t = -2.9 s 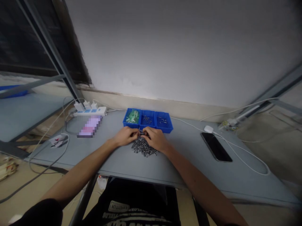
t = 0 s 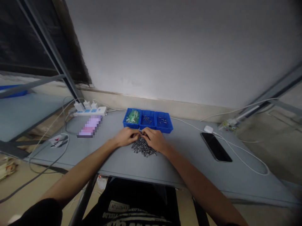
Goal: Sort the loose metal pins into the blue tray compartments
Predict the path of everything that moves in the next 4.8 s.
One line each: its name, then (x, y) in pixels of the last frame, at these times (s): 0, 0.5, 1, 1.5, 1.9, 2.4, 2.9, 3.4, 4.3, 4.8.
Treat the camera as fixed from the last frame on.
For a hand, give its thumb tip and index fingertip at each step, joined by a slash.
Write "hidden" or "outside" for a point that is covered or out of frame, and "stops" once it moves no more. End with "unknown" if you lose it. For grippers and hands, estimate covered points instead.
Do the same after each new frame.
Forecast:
small metal pin: (140, 132) (140, 133) (140, 133) (150, 122) hidden hidden hidden hidden hidden hidden
left hand: (139, 136)/(139, 138) (139, 136)/(139, 139) (138, 135)/(140, 137) (135, 134)/(136, 134) (134, 140)/(134, 137) (133, 134)/(136, 133) (133, 134)/(132, 135) (139, 134)/(139, 133) stops
right hand: (141, 136)/(142, 135) (141, 136)/(143, 136) (141, 136)/(141, 135) (152, 122)/(151, 122) (150, 124)/(150, 123) (148, 126)/(148, 125) (145, 129)/(145, 129) (141, 134)/(141, 135) (143, 132)/(144, 135) (142, 133)/(142, 133)

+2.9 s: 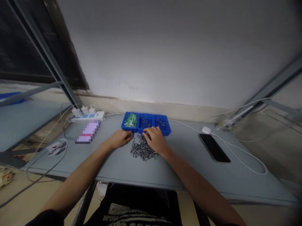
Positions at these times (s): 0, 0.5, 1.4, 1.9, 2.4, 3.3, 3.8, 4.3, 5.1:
left hand: (131, 138)/(131, 139) (137, 138)/(138, 137) (137, 138)/(138, 139) (136, 138)/(138, 139) (136, 138)/(137, 140) stops
right hand: (143, 132)/(143, 133) (139, 138)/(140, 139) (141, 136)/(142, 138) (141, 137)/(140, 137) (139, 139)/(139, 137) (139, 138)/(139, 137) (139, 139)/(140, 138) (139, 139)/(139, 139) (139, 138)/(141, 141)

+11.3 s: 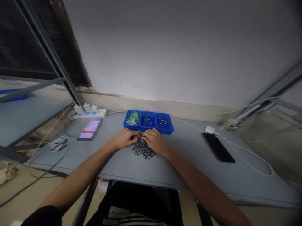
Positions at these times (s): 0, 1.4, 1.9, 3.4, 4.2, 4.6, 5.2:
small metal pin: (141, 134) (141, 134) (148, 125) hidden hidden hidden hidden
small metal pin: hidden hidden hidden (160, 138) (150, 130) (149, 134) (148, 134)
left hand: (138, 138)/(137, 141) (139, 138)/(138, 141) (138, 132)/(139, 132) (139, 134)/(141, 134) (150, 132)/(150, 133) (147, 137)/(147, 134) (146, 135)/(148, 135)
right hand: (141, 137)/(142, 139) (141, 137)/(143, 139) (149, 125)/(148, 126) (162, 138)/(161, 140) (149, 131)/(150, 130) (151, 136)/(146, 137) (150, 134)/(148, 135)

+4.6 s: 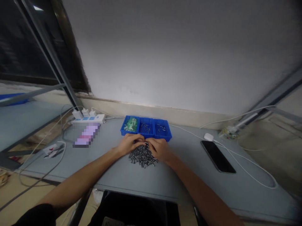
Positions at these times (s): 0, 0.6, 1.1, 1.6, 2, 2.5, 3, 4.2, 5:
left hand: (145, 144)/(144, 141) (144, 142)/(145, 142) stops
right hand: (149, 143)/(144, 144) (147, 142)/(146, 142) (148, 140)/(147, 141) (150, 138)/(148, 140) (147, 142)/(146, 142) (148, 140)/(147, 142) (148, 141)/(146, 142) (150, 137)/(148, 139) (159, 144)/(155, 142)

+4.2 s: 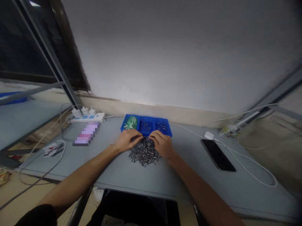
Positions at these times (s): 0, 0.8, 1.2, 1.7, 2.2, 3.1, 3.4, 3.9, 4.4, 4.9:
small metal pin: hidden hidden (156, 140) (147, 139) (146, 139) (146, 139) (146, 138) (146, 138) (147, 137) hidden
right hand: (150, 136)/(148, 138) (159, 142)/(156, 140) (159, 141)/(157, 142) (149, 140)/(148, 141) (149, 139)/(146, 139) (149, 138)/(147, 141) (149, 138)/(148, 141) (148, 137)/(147, 141) (151, 136)/(149, 138) (157, 133)/(155, 134)

